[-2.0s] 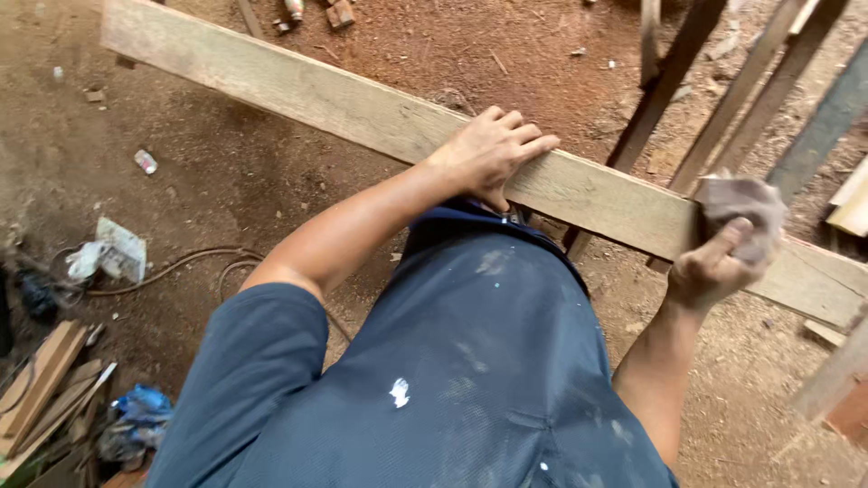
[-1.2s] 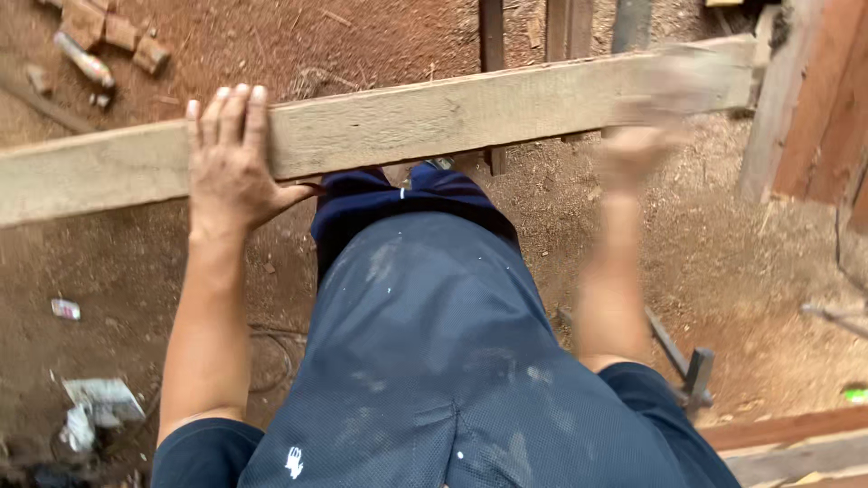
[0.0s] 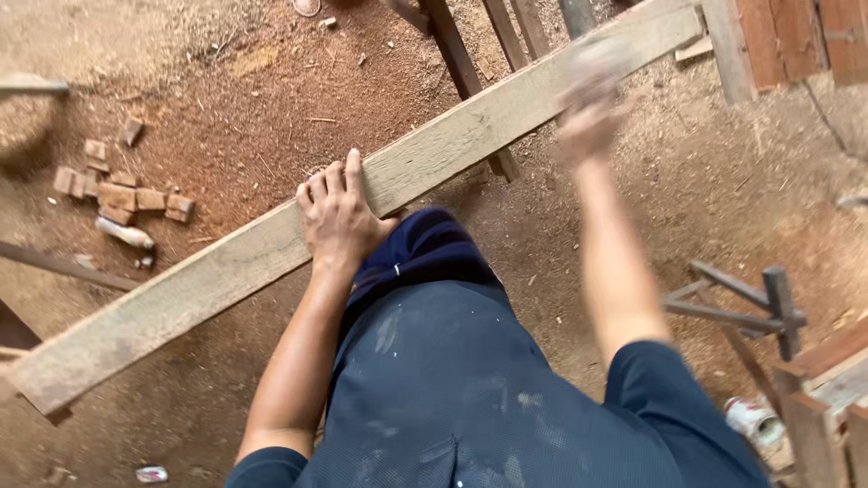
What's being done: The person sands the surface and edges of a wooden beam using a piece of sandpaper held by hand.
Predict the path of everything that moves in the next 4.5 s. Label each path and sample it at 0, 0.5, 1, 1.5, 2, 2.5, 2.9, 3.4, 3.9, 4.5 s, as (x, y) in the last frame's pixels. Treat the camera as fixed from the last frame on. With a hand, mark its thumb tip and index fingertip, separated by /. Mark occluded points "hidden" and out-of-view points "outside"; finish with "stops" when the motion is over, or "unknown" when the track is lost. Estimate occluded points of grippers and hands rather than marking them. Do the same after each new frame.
folded sandpaper: (597, 64) (602, 64) (640, 37) (599, 50) (663, 11) (618, 32) (561, 43) (584, 73) (516, 99) (519, 103)
left hand: (401, 220)/(347, 150) (393, 220)/(338, 150) (442, 218)/(404, 126) (520, 146)/(517, 54) (519, 142)/(521, 54) (537, 137)/(516, 45) (554, 125)/(568, 55) (553, 106)/(564, 67) (496, 126)/(491, 98) (518, 113)/(507, 108)
right hand: (503, 115)/(501, 83) (554, 74)/(566, 35) (583, 75)/(603, 35) (603, 60)/(601, 23) (606, 49)/(601, 10) (593, 68)/(589, 32) (560, 95)/(542, 73) outside (563, 4)/outside (565, 1)/outside

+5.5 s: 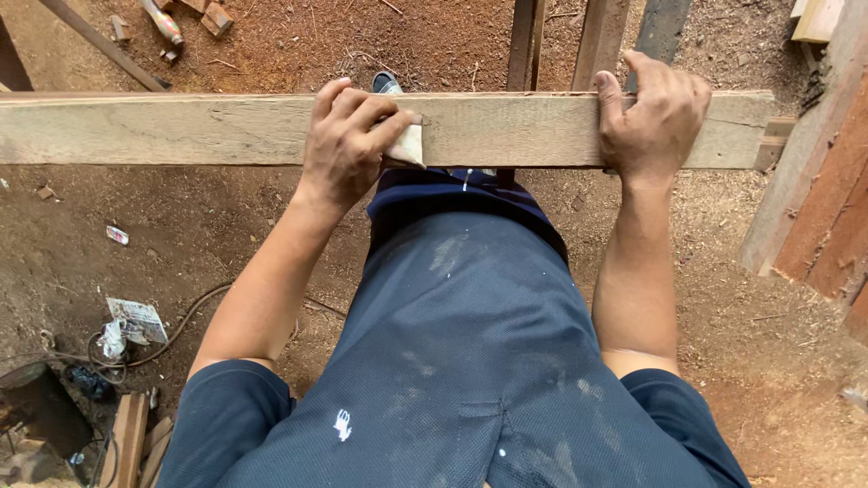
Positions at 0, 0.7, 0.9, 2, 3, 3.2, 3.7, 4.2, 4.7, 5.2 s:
folded sandpaper: (403, 142) (405, 142) (439, 130) (438, 113) (374, 117) (507, 98) (538, 131) (231, 135) (203, 116) (192, 134)
long pale wooden beam: (298, 130) (298, 130) (298, 130) (298, 130) (298, 130) (298, 130) (298, 130) (279, 120) (255, 131) (203, 129)
left hand: (399, 123)/(409, 118) (416, 116)/(417, 117) (429, 107)/(429, 106) (428, 84)/(429, 91) (379, 93)/(369, 93) (476, 78)/(480, 79) (518, 105)/(520, 103) (241, 107)/(245, 111) (212, 90)/(226, 93) (195, 101)/(210, 108)
right hand: (607, 76)/(628, 60) (605, 78)/(631, 62) (609, 75)/(635, 58) (612, 58)/(644, 46) (632, 35)/(654, 29) (639, 32)/(658, 27) (656, 22)/(670, 21) (687, 11)/(689, 14) outside outside

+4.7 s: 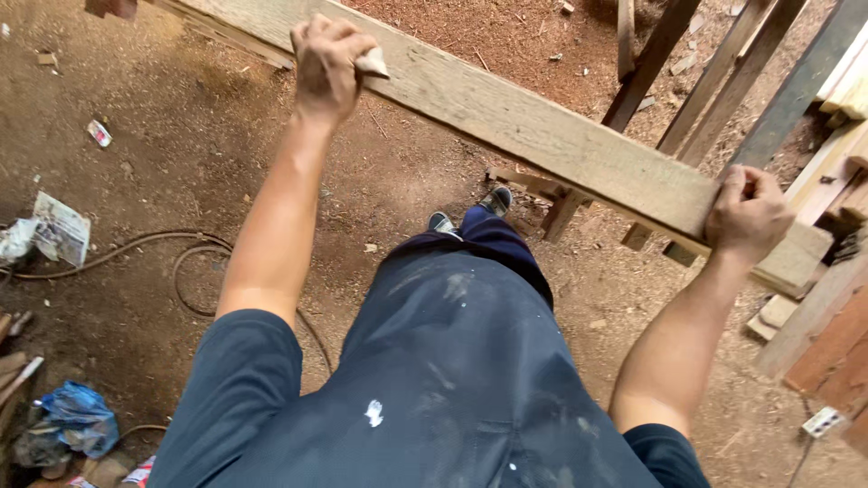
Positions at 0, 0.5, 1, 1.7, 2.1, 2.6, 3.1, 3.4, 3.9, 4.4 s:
folded sandpaper: (370, 62) (360, 69) (378, 34) (393, 33) (587, 168) (525, 90) outside (451, 76) (419, 53) (398, 75)
long pale wooden beam: (454, 95) (447, 79) (449, 71) (454, 89) (439, 87) (584, 143) stops
left hand: (398, 48)/(401, 57) (389, 48)/(386, 60) (400, 36)/(404, 46) (404, 9)/(396, 32) (584, 140)/(596, 137) (513, 79)/(532, 71) outside (442, 91)/(463, 39) (416, 62)/(445, 44) (378, 74)/(411, 47)
right hand: (745, 174)/(737, 177) (762, 174)/(753, 176) (769, 172)/(759, 169) (771, 171)/(765, 170) (774, 162)/(769, 157) (725, 128)/(748, 115) (533, 82)/(538, 45) (546, 86)/(560, 56) (421, 109)/(454, 16) (427, 119)/(470, 20)

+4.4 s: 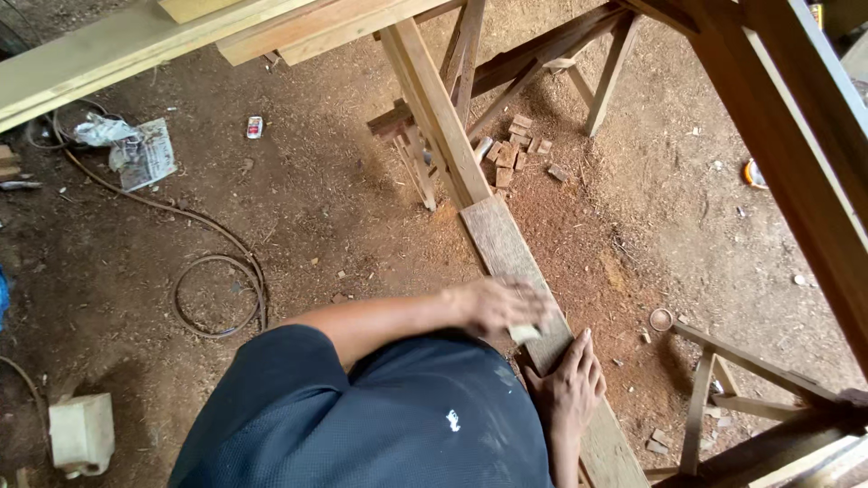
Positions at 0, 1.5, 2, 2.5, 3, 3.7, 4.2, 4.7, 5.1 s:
folded sandpaper: (523, 327) (471, 205) (642, 388) (656, 395) (630, 357) (527, 237) (487, 173) (481, 170) (515, 231)
left hand: (511, 316)/(544, 317) (478, 204)/(479, 208) (636, 370)/(660, 317) (636, 390)/(655, 377) (618, 364)/(611, 345) (474, 180)/(470, 185) (465, 175)/(465, 180) (457, 175)/(462, 177) (468, 178)/(467, 188)
right hand: (519, 363)/(594, 332) (521, 351)/(589, 323) (625, 393)/(627, 382) (643, 401)/(653, 393) (625, 351)/(626, 346) (518, 223)/(527, 228) (484, 172)/(497, 175) (485, 168)/(494, 171) (510, 225)/(523, 227)

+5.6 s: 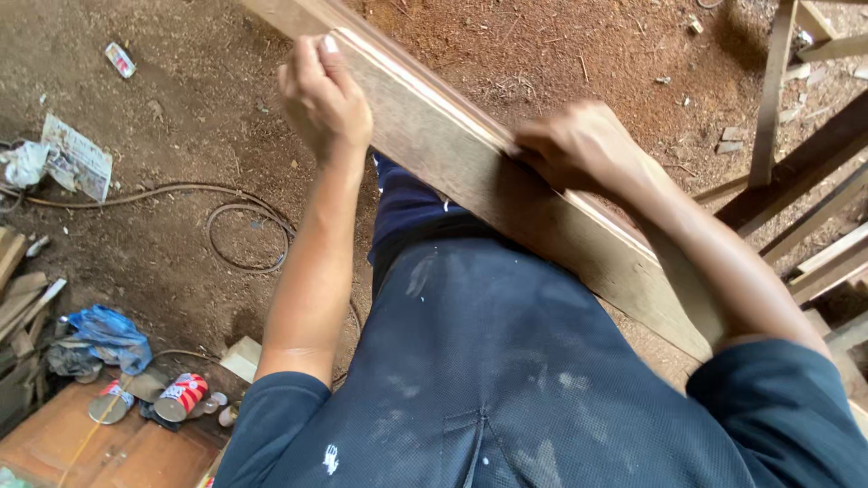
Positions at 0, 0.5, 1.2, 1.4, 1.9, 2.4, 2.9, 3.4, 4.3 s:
folded sandpaper: (526, 157) (439, 99) (740, 301) (584, 239) (603, 223) (647, 266) (637, 275) (661, 271) (687, 279)
left hand: (322, 40)/(332, 51) (310, 30)/(320, 44) (548, 240)/(605, 186) (554, 226)/(619, 179) (578, 227)/(662, 176) (580, 229)/(667, 189) (570, 242)/(664, 180) (585, 258)/(682, 202) (618, 274)/(711, 231)
right hand: (533, 147)/(515, 128) (447, 85)/(448, 81) (715, 272)/(721, 252) (586, 253)/(596, 228) (618, 242)/(622, 222) (651, 276)/(664, 256) (660, 304)/(653, 270) (652, 289)/(655, 263) (688, 309)/(684, 281)

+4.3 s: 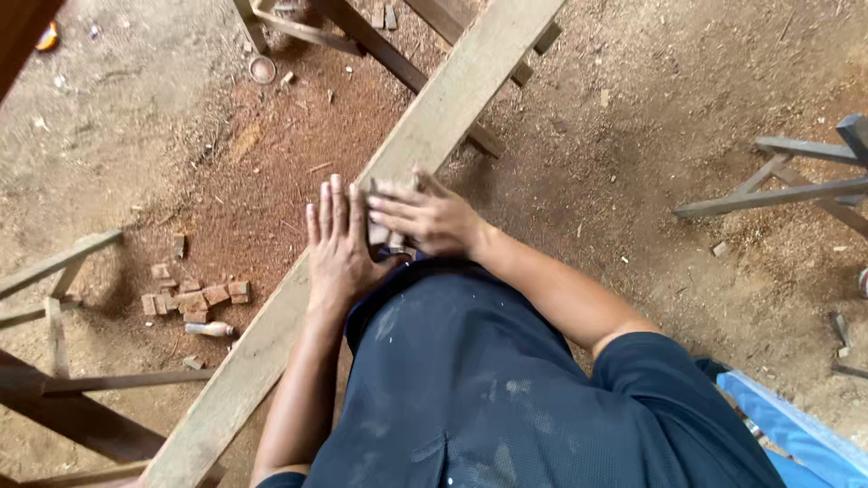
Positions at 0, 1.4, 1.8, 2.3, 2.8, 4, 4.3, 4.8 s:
folded sandpaper: (389, 210) (429, 109) (551, 34) (501, 91) (524, 56) (519, 169) (480, 241) (410, 285)
long pale wooden beam: (355, 203) (355, 203) (355, 203) (355, 203) (355, 203) (355, 203) (355, 203) (276, 272)
left hand: (407, 253)/(348, 184) (409, 203)/(360, 131) (421, 187)/(380, 124) (412, 150)/(383, 106) (411, 146)/(379, 105) (314, 310)/(268, 294) (339, 290)/(290, 265) (304, 281)/(251, 248)
right hand: (419, 205)/(399, 202) (454, 114)/(420, 103) (565, 36)/(558, 32) (519, 58)/(516, 73) (549, 19)/(546, 37) (524, 145)/(525, 134) (487, 221)/(483, 215) (413, 265)/(409, 265)

